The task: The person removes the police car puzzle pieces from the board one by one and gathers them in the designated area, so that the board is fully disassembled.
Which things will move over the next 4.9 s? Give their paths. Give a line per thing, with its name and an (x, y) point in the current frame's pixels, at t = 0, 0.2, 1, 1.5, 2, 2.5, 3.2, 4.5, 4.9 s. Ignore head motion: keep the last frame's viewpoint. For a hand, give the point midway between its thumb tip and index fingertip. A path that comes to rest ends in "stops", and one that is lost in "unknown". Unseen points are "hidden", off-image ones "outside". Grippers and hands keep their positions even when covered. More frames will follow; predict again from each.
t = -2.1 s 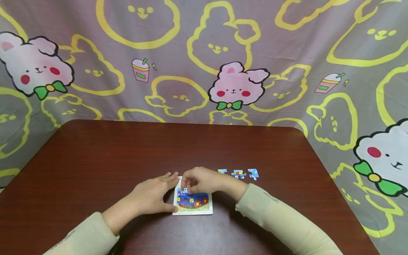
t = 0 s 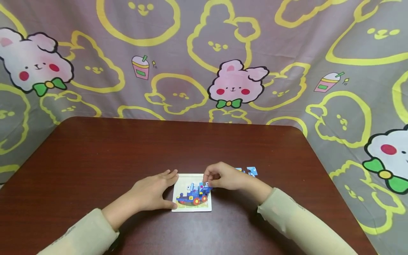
blue puzzle piece with car hood and eye: (205, 188) (212, 186) (225, 186) stops
right hand: (206, 185) (212, 184) (227, 184) (227, 180) (205, 185) (194, 187) (191, 188) (190, 193) (188, 190)

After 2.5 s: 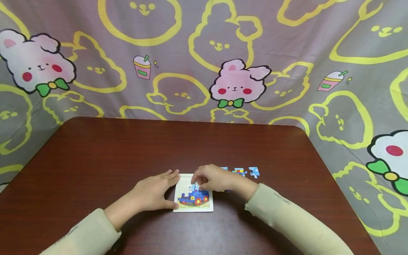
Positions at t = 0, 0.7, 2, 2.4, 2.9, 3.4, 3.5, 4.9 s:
blue puzzle piece with eye and yellow badge: (194, 191) (194, 191) (194, 190) (192, 190) (196, 186) (205, 186) (209, 186) (243, 182)
right hand: (195, 188) (193, 189) (191, 193) (189, 190) (193, 185) (203, 185) (206, 184) (240, 179)

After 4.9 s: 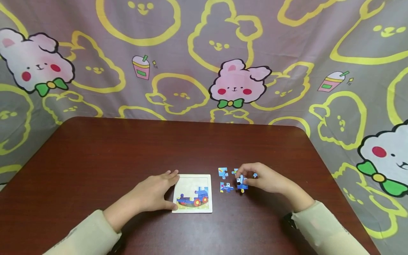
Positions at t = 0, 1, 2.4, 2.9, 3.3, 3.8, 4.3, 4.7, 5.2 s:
right hand: (239, 181) (244, 181) (198, 195) (199, 196) (199, 197) (199, 197) (199, 197) (198, 198) (198, 194)

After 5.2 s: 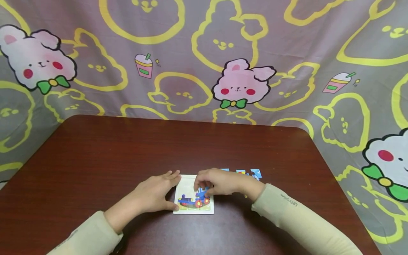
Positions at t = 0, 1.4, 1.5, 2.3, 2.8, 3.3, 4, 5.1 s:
blue puzzle piece with car rear window: (202, 192) (226, 186) (229, 185) (256, 184) (263, 188) stops
right hand: (200, 195) (222, 184) (226, 183) (252, 182) (260, 186) (262, 187) (248, 185) (188, 200)

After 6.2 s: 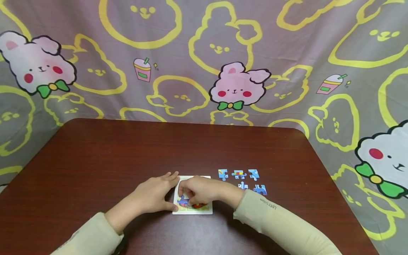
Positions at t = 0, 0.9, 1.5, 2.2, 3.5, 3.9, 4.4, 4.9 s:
puzzle piece with car front bumper: (182, 203) (182, 203) (183, 203) (184, 203) (217, 200) (226, 204) (228, 205) (228, 208)
right hand: (185, 202) (184, 201) (184, 200) (185, 199) (217, 195) (227, 199) (229, 201) (227, 198)

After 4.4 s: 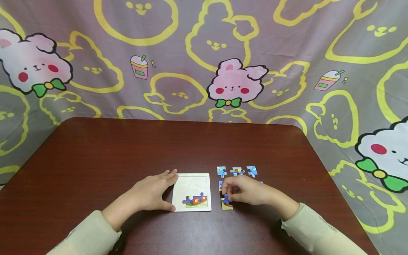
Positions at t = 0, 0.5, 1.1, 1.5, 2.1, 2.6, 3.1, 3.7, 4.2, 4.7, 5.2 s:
puzzle piece with red car wheel: (193, 201) (193, 201) (193, 201) (193, 201) (192, 201) (192, 201) (192, 201) (190, 204) (189, 204) (196, 202) (208, 199)
right hand: (227, 198) (225, 195) (199, 196) (195, 200) (196, 201) (196, 202) (195, 201) (193, 203) (190, 202) (197, 199) (212, 197)

